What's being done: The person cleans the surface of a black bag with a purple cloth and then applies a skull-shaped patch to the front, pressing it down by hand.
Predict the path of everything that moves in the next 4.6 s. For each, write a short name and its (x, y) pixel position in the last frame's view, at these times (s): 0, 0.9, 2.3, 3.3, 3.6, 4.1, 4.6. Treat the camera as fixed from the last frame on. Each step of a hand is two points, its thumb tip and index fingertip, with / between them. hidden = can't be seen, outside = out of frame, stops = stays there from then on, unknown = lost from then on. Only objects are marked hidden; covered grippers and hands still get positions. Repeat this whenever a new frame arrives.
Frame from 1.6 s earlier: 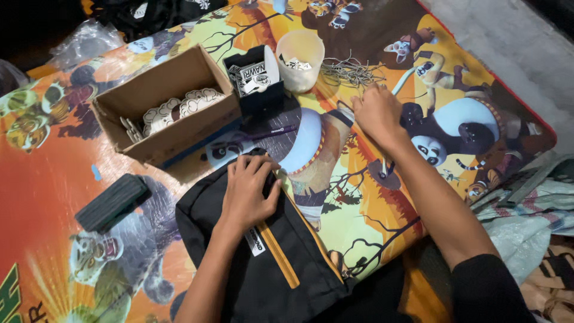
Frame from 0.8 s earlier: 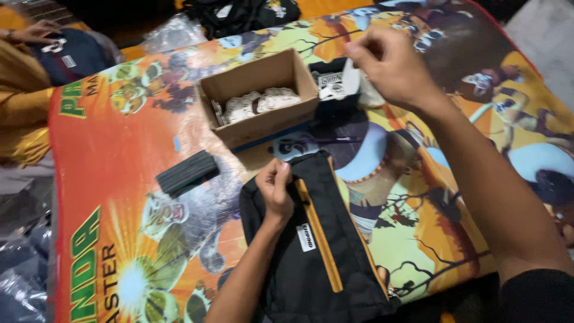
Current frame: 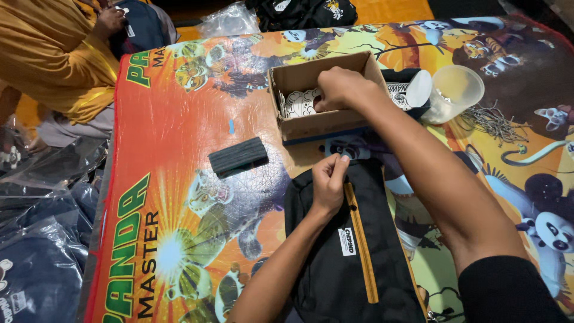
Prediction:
skull-and-crossbones tag: hidden (375, 83) outside outside outside (413, 315) outside
thin grey tag string: hidden hidden (464, 319) (452, 313) (443, 314) (444, 308) (449, 311)
left hand: (347, 157)/(341, 179) (366, 171)/(350, 189) (435, 315)/(452, 310) (426, 319)/(437, 309) (419, 319)/(427, 308) (404, 305)/(412, 296) (412, 311)/(423, 303)
right hand: (318, 111)/(328, 102) (376, 60)/(392, 72) (459, 322)/(455, 319) (457, 318)/(452, 301) (448, 313)/(442, 309) (450, 304)/(449, 304) (458, 309)/(453, 307)

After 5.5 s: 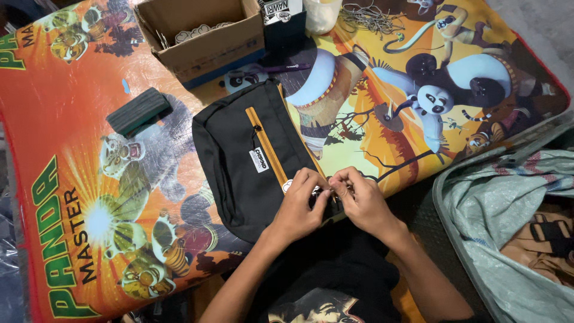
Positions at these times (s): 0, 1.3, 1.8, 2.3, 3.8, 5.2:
right hand: (332, 181)/(334, 184) (341, 188)/(339, 189) (342, 200)/(341, 192) (343, 190)/(342, 190) (338, 198)/(339, 194) (333, 191)/(329, 189)

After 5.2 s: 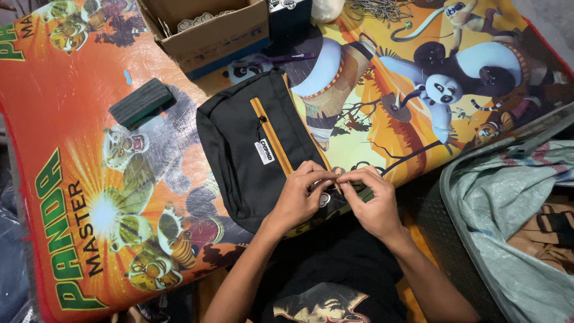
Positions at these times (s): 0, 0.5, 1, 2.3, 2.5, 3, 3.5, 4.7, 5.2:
left hand: (331, 181)/(336, 180) (332, 180)/(331, 177) (330, 181)/(329, 178) (325, 177)/(331, 168) (329, 177)/(338, 176) (328, 179)/(325, 183) (327, 182)/(320, 187) (331, 178)/(326, 182) (333, 179)/(329, 182)

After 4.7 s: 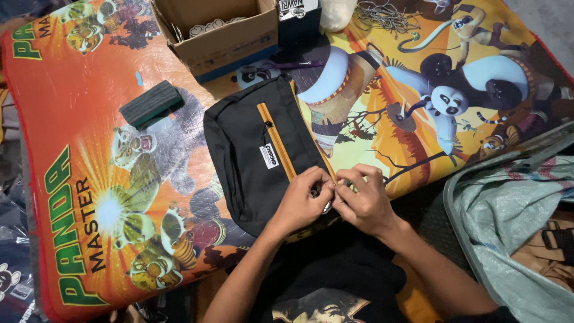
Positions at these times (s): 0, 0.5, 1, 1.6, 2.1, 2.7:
skull-and-crossbones tag: (317, 196) (313, 192) (311, 189) (312, 192) (311, 193) (305, 205)
thin grey tag string: (335, 186) hidden hidden hidden (336, 193) (327, 200)
left hand: (333, 185)/(328, 190) (335, 187)/(331, 189) (332, 185)/(330, 187) (331, 185)/(327, 190) (329, 187)/(326, 190) (340, 251)/(341, 225)
right hand: (336, 187)/(337, 191) (338, 185)/(340, 189) (336, 185)/(339, 186) (337, 185)/(338, 187) (339, 192)/(342, 191) (264, 133)/(254, 109)

